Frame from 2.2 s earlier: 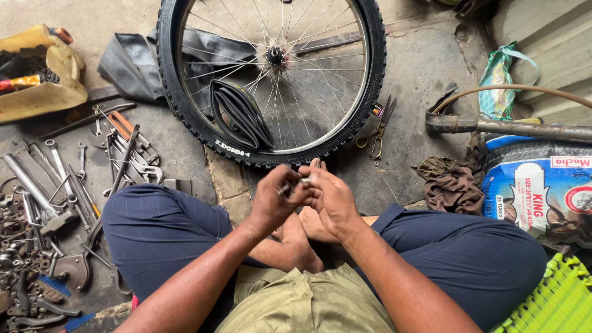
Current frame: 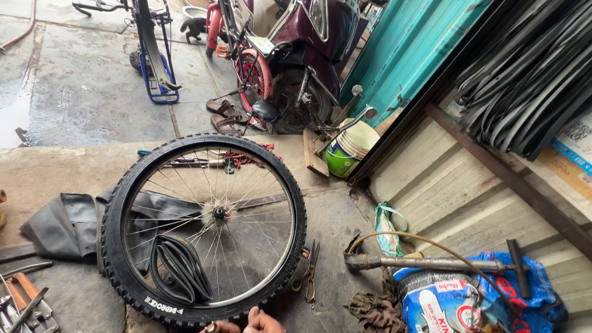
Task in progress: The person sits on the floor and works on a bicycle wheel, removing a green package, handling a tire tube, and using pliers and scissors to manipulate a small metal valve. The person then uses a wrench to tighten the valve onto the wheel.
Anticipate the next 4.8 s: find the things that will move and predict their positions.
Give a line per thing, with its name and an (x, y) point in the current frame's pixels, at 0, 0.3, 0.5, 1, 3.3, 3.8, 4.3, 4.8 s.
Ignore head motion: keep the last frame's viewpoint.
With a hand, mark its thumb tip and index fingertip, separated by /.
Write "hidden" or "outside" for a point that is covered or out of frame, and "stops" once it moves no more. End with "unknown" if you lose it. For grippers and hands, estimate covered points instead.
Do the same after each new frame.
brass-handled scissors: (311, 270) (311, 270) (311, 270) (311, 270) (307, 270) (318, 282) (314, 270) (276, 328)
small open-end wrench: hidden outside outside outside hidden hidden (206, 322) (214, 312)
right hand: (252, 320)/(252, 326) (248, 323)/(248, 329) (246, 324)/(246, 329) (247, 326)/outside (309, 275)/(321, 267) (306, 288)/(321, 282) (302, 284)/(315, 277) outside/(289, 328)

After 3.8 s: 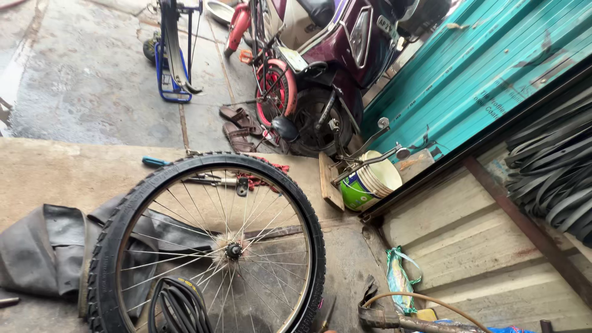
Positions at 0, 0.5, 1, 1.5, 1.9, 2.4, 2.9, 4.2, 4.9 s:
brass-handled scissors: (327, 318) (334, 319) outside outside outside outside outside outside outside
right hand: (314, 324)/(328, 317) (319, 331)/(331, 320) outside outside outside outside outside outside outside

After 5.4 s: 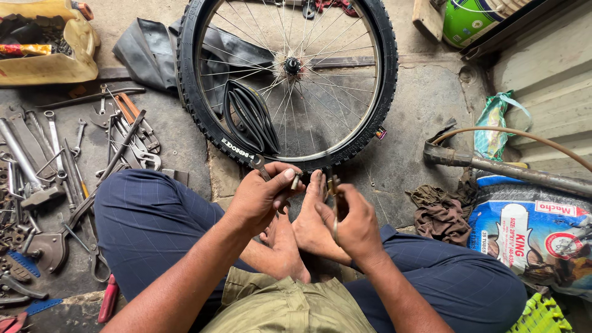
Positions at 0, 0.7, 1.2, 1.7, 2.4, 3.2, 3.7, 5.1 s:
brass-handled scissors: (334, 190) (323, 193) (319, 193) (331, 189) (317, 199) stops
left hand: (289, 170)/(296, 173) (289, 179)/(296, 173) (291, 181)/(295, 177) (289, 181)/(291, 173) (288, 187)/(290, 182) (289, 182)/(293, 176) (289, 185)/(292, 178) (288, 179)/(294, 180)
right hand: (317, 208)/(334, 191) (315, 210)/(334, 191) (315, 211)/(330, 192) (318, 216)/(337, 190) (305, 228)/(322, 199) (302, 228)/(319, 194) (305, 227)/(321, 195) (309, 222)/(321, 198)

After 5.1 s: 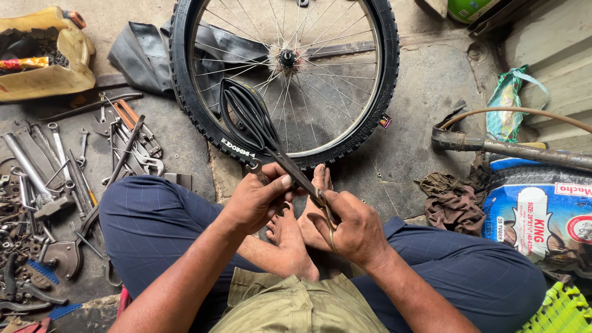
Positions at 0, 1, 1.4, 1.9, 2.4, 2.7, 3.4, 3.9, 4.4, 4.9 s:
brass-handled scissors: (314, 194) (316, 195) (336, 188) (317, 192) (316, 192) (316, 194) (337, 187) (323, 191) (424, 150) (414, 161)
small open-end wrench: (261, 175) (260, 172) (262, 172) (264, 173) (264, 174) (267, 174) (265, 173) (268, 171) (263, 173) (275, 180)
left hand: (287, 176)/(293, 176) (284, 174)/(290, 173) (281, 166)/(289, 177) (287, 171)/(294, 177) (285, 168)/(293, 183) (289, 169)/(298, 186) (284, 166)/(286, 187) (286, 167)/(284, 191) (284, 176)/(286, 176) (291, 183)/(290, 186)
right hand: (309, 219)/(321, 195) (308, 224)/(319, 195) (310, 215)/(326, 188) (309, 220)/(322, 193) (305, 227)/(322, 190) (306, 225)/(321, 191) (312, 211)/(327, 185) (314, 212)/(329, 189) (397, 168)/(425, 171) (401, 180)/(404, 176)

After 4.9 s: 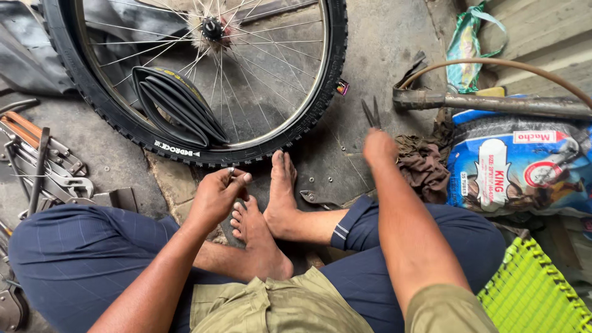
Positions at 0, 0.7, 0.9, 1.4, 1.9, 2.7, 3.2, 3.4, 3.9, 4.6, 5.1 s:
brass-handled scissors: (375, 125) (349, 143) stops
small open-end wrench: (229, 176) (236, 167) (234, 169) (234, 171) (233, 171) (229, 170) (259, 182) (254, 178) (222, 162) (238, 166) (234, 158)
small metal valve: (244, 179) (257, 169) (261, 171) (259, 176) (261, 179) (258, 182) (279, 189) (263, 175) (240, 159) (251, 166) hidden
left hand: (247, 176)/(248, 178) (253, 174)/(255, 169) (255, 175)/(256, 173) (254, 176)/(256, 178) (255, 178)/(258, 183) (250, 171)/(253, 180) (277, 197)/(270, 190) (262, 179)/(253, 175) (245, 166)/(235, 147) (253, 175)/(241, 158) (239, 164)/(237, 149)
right hand: (366, 144)/(369, 139) (302, 154)/(304, 149) (274, 165)/(274, 161) (267, 177)/(268, 170) (270, 177)/(270, 176) (266, 183)/(263, 177) (271, 155)/(267, 159) (289, 145)/(261, 142) (299, 138)/(272, 131) (296, 135)/(269, 136) (269, 130)/(259, 124)

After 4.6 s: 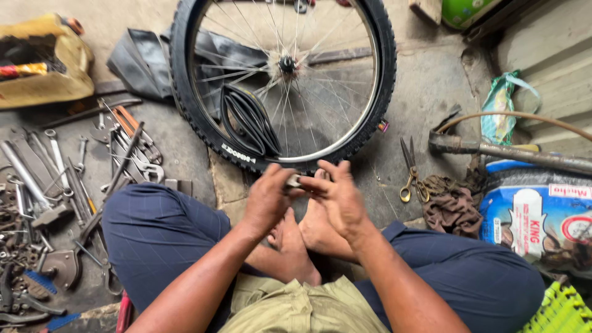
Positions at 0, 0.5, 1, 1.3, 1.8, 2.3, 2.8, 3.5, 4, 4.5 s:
small open-end wrench: (292, 182) (288, 175) (292, 178) (299, 183) (285, 173) (275, 166) (294, 181) (276, 173) (272, 165) (269, 166)
small metal valve: (302, 185) hidden hidden hidden hidden hidden hidden hidden (288, 179) (286, 178)
left hand: (303, 193)/(297, 176) (291, 181)/(293, 168) (289, 183)/(289, 168) (289, 183)/(293, 171) (286, 177)/(284, 165) (287, 179)/(281, 165) (293, 188)/(293, 167) (288, 181)/(275, 165) (286, 177)/(284, 173) (283, 168)/(284, 173)
right hand: (347, 164)/(319, 162) (323, 156)/(311, 151) (320, 151)/(295, 156) (316, 150)/(294, 155) (320, 150)/(296, 155) (332, 148)/(310, 150) (314, 152)/(293, 164) (326, 150)/(311, 151) (293, 177)/(293, 175) (288, 180)/(289, 175)

